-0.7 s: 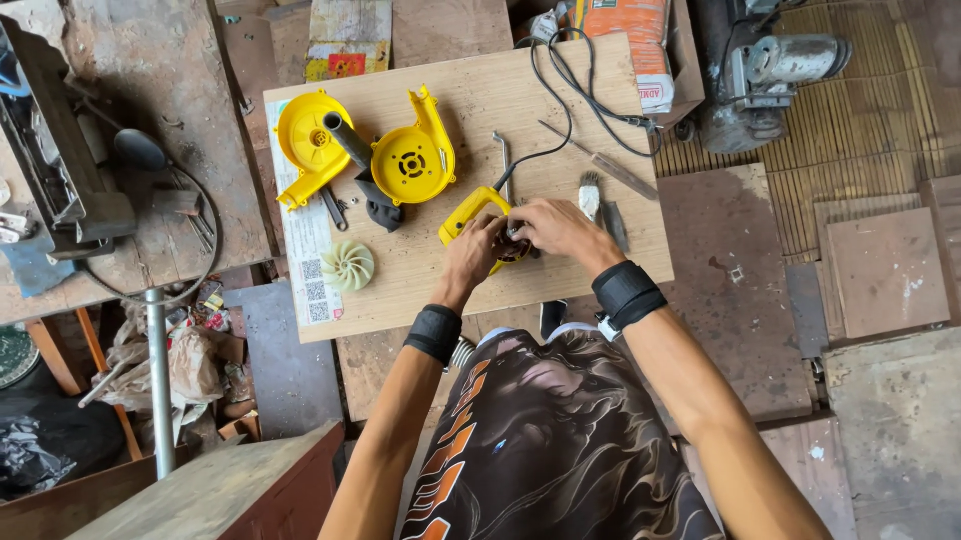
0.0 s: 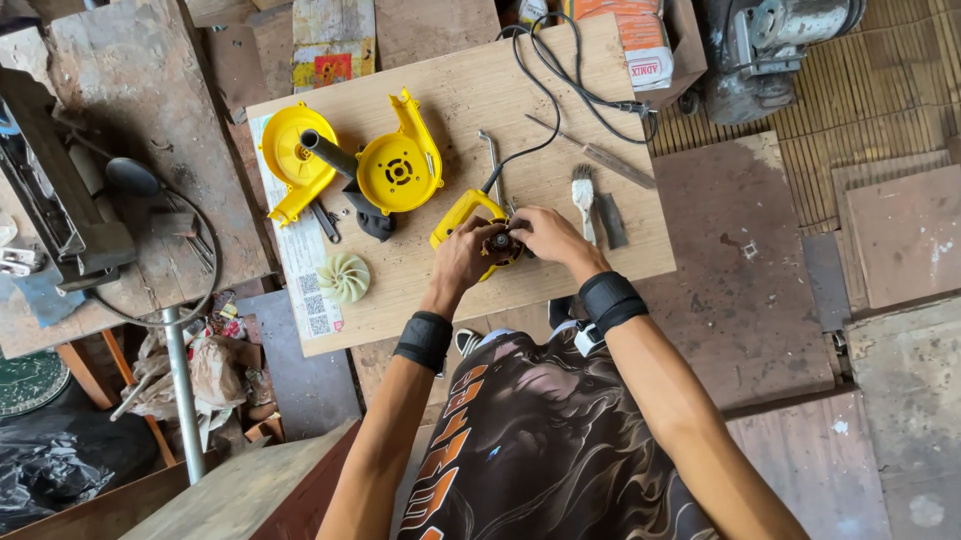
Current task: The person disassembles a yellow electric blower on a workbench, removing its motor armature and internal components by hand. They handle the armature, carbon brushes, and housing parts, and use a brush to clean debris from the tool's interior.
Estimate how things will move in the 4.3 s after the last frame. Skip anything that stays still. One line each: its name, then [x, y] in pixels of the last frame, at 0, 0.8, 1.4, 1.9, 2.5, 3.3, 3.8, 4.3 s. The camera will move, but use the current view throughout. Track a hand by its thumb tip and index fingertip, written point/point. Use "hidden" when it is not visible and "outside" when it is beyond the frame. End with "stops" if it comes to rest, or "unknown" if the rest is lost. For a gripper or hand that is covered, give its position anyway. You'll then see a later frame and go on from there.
yellow blower motor housing with handle: [480, 234] [493, 209] [496, 201] [495, 197] [488, 195] stops
metal and copper motor armature: [502, 241] [512, 219] [513, 212] [510, 206] [506, 205] [500, 215] [501, 213] [500, 201]
left hand: [506, 256]/[503, 226] [508, 232]/[515, 205] [508, 222]/[510, 191] [511, 222]/[505, 193] [504, 224]/[506, 193] [497, 233]/[491, 199] [498, 238]/[499, 198] [505, 226]/[503, 190]
right hand: [513, 232]/[513, 225] [517, 242]/[525, 182] [495, 243]/[519, 185] [491, 240]/[520, 188] stops

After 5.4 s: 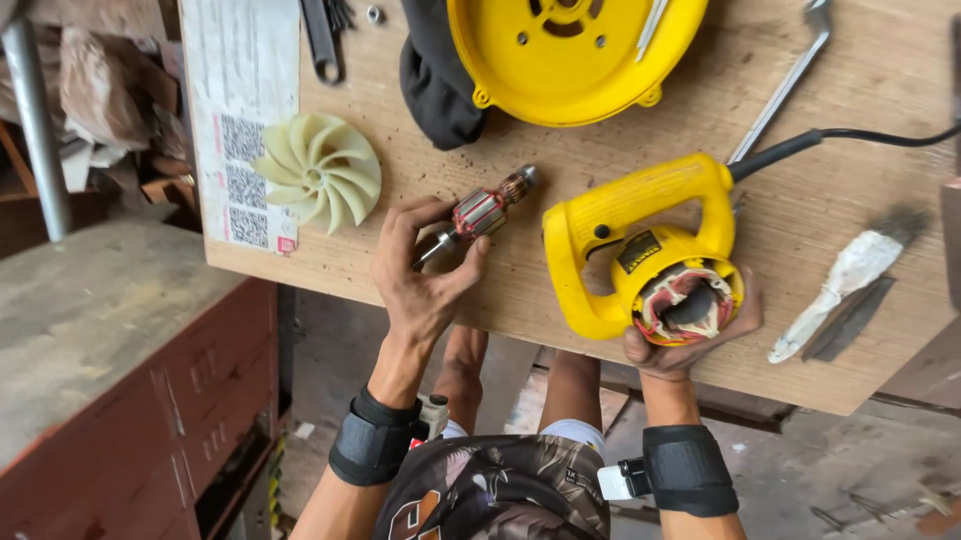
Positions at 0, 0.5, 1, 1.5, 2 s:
yellow blower motor housing with handle: [653, 258] [659, 264] [654, 262] [638, 266] [617, 258]
left hand: [485, 239]/[446, 204] [490, 242]/[461, 199] [635, 359]/[636, 330] [691, 360]/[680, 329] [687, 342]/[671, 319]
right hand: [628, 342]/[746, 274] [632, 349]/[749, 279] [635, 335]/[747, 283] [628, 302]/[723, 281] [648, 283]/[688, 254]

